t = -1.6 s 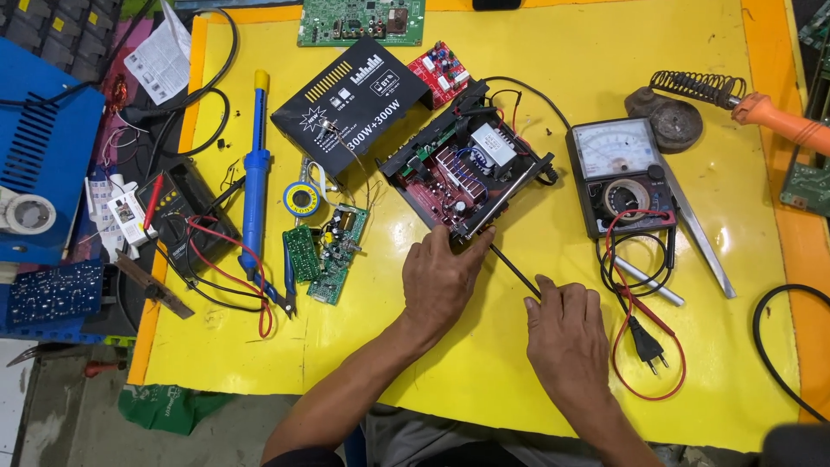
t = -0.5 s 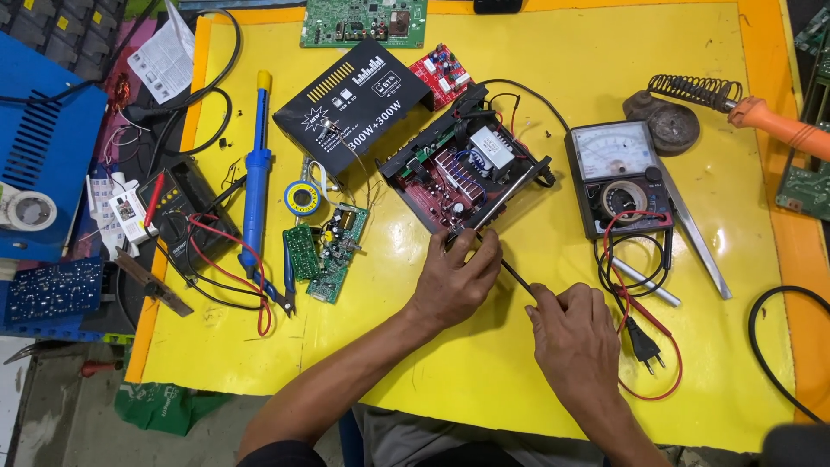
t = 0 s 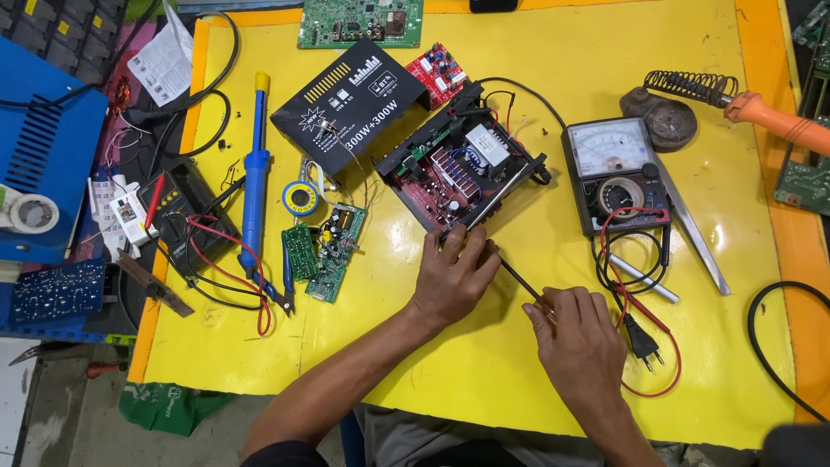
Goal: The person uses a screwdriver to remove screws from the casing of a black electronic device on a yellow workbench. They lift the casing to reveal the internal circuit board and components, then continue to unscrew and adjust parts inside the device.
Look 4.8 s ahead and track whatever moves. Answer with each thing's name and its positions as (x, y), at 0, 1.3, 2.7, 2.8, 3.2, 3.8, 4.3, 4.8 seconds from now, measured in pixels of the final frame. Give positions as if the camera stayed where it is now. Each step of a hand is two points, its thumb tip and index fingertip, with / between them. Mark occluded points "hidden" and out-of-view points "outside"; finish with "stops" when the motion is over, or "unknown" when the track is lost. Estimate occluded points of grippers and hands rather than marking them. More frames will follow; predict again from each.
red-handled screwdriver: (534, 294) (534, 294) (532, 295) (531, 297) (530, 295) (535, 275) (552, 286) (551, 287)
left hand: (485, 244)/(485, 248) (485, 249)/(501, 238) (454, 246)/(462, 230) (451, 247)/(461, 229) (454, 247)/(452, 217) (454, 259)/(461, 237) (456, 262)/(466, 243) (458, 262)/(467, 246)
right hand: (527, 306)/(548, 299) (545, 317)/(561, 305) (547, 320)/(555, 298) (536, 318)/(551, 302) (530, 313)/(542, 297) (524, 277)/(533, 275) (516, 263)/(529, 269) (508, 250)/(522, 253)

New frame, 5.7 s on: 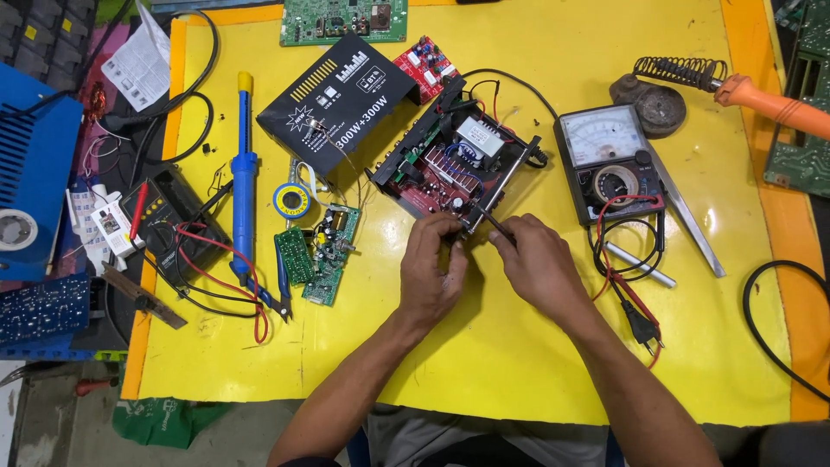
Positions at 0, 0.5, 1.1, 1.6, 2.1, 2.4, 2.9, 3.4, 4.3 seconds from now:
red-handled screwdriver: (555, 274) (550, 272) (579, 195) (630, 223) (576, 267) (543, 290) (534, 294) (532, 297) (533, 279)
left hand: (457, 243)/(459, 229) (457, 244)/(458, 232) (456, 243)/(458, 231) (456, 244)/(454, 228) (456, 255)/(443, 233) (459, 248)/(452, 234) (459, 246)/(455, 235) stops
right hand: (497, 235)/(498, 244) (482, 232)/(481, 242) (549, 179)/(543, 202) (635, 170)/(592, 192) (574, 271)/(555, 254) (553, 317)/(549, 288) (540, 315)/(539, 289) (539, 319)/(532, 294) (536, 294)/(537, 282)

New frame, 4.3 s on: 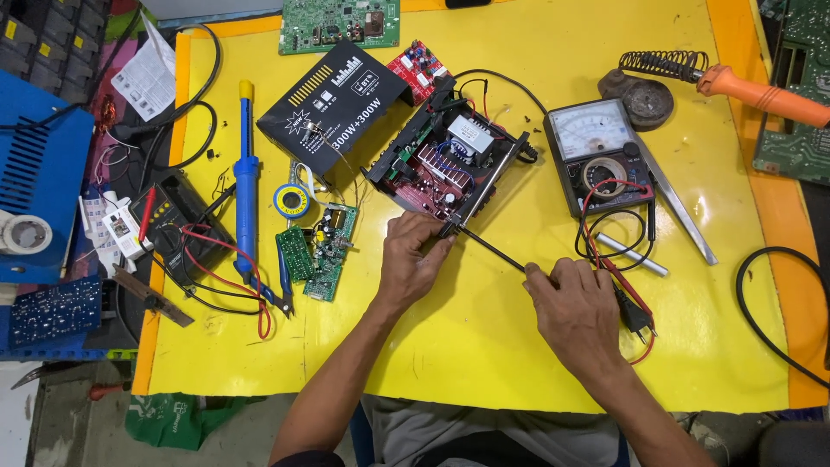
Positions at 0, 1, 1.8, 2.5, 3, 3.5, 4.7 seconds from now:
right hand: (528, 285)/(529, 273) (534, 289)/(525, 278) (510, 278)/(520, 277) (498, 262)/(511, 268) (494, 258)/(507, 263) (490, 250)/(501, 254) (478, 241)/(493, 243)

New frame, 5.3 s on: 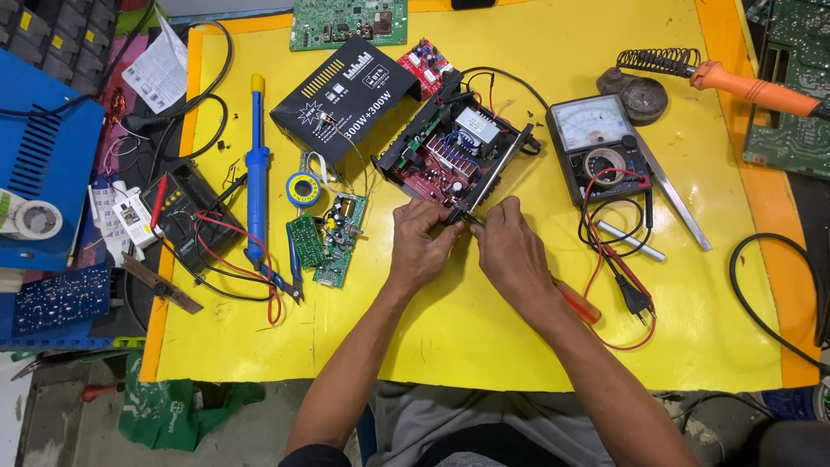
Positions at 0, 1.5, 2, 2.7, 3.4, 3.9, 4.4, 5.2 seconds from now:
red-handled screwdriver: (533, 269) (568, 243) (582, 209) (539, 253) (520, 229) (545, 209) (551, 214) (610, 108)
open black amplifier chassis: (458, 145) (455, 146) (453, 147) (458, 148) (471, 160) (479, 159) (482, 160) (480, 105)
left hand: (459, 225)/(459, 223) (456, 225)/(456, 221) (456, 225)/(454, 221) (395, 157)/(386, 142) (410, 178)/(400, 174) (379, 217)/(387, 199) (409, 187)/(422, 154) (446, 156)/(416, 95)
right hand: (475, 225)/(487, 227) (538, 168)/(541, 171) (590, 103)/(560, 115) (516, 286)/(546, 253) (482, 228)/(509, 214) (516, 209)/(535, 196) (530, 207)/(547, 197) (609, 109)/(584, 100)

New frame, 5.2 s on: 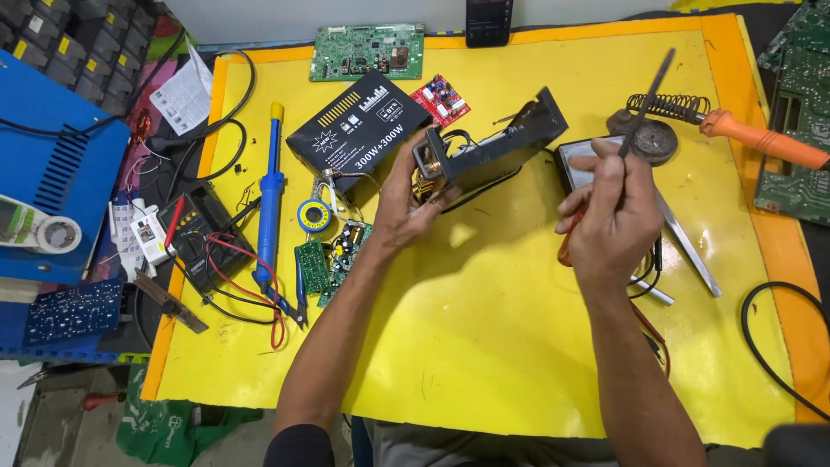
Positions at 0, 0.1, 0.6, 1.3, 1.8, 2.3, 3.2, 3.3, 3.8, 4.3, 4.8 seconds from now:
red-handled screwdriver: (619, 158) (586, 193) (499, 233) (492, 235) (510, 256) (532, 240) (528, 233) (529, 233) (540, 246) (534, 248) (531, 237)
open black amplifier chassis: (490, 145) (482, 144) (473, 139) (475, 141) (488, 145) (481, 135) (487, 133) (486, 133) (485, 133) (485, 133) (476, 129)
left hand: (455, 192)/(429, 133) (452, 177)/(419, 121) (449, 157)/(393, 96) (453, 162)/(408, 103) (465, 183)/(419, 127) (468, 181)/(409, 134) (474, 183)/(419, 137) (475, 185)/(418, 136) (472, 182)/(418, 132) (472, 183)/(419, 132) (466, 174)/(406, 126)
right hand: (618, 160)/(593, 148) (582, 200)/(561, 181) (505, 264)/(504, 230) (499, 264)/(494, 231) (512, 280)/(515, 253) (526, 249)/(539, 240) (516, 231)/(527, 233) (514, 231)/(526, 237) (506, 225)/(521, 231) (492, 216)/(518, 221) (491, 192)/(493, 191)

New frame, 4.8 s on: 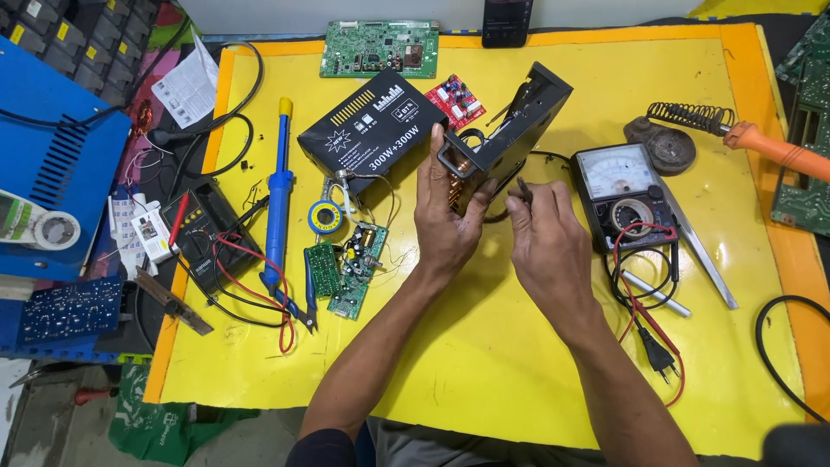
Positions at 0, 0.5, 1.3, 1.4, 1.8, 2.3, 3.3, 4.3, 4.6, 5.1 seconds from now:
red-handled screwdriver: (555, 246) (580, 229) (489, 265) (488, 264) (533, 270) (614, 189) (516, 277) (522, 270) (528, 273) (527, 266)
open black amplifier chassis: (503, 135) (500, 136) (481, 136) (480, 136) (474, 134) (483, 138) (467, 132) (479, 134) stops
small curved black bracket: (495, 218) (495, 218) (477, 259) (476, 258) (511, 210) (555, 150) stops
left hand: (490, 180)/(431, 130) (487, 180)/(432, 123) (467, 183)/(416, 109) (469, 185)/(417, 107) (460, 191)/(413, 125) (465, 191)/(419, 121) (442, 187)/(408, 139) (463, 195)/(437, 144) stops
right hand: (515, 200)/(516, 199) (563, 214)/(552, 212) (478, 261)/(472, 255) (479, 265)/(479, 262) (507, 261)/(514, 250) (582, 188)/(590, 185) (522, 292)/(520, 277) (533, 280)/(519, 270) (528, 278)/(529, 264) (523, 275)/(521, 262)

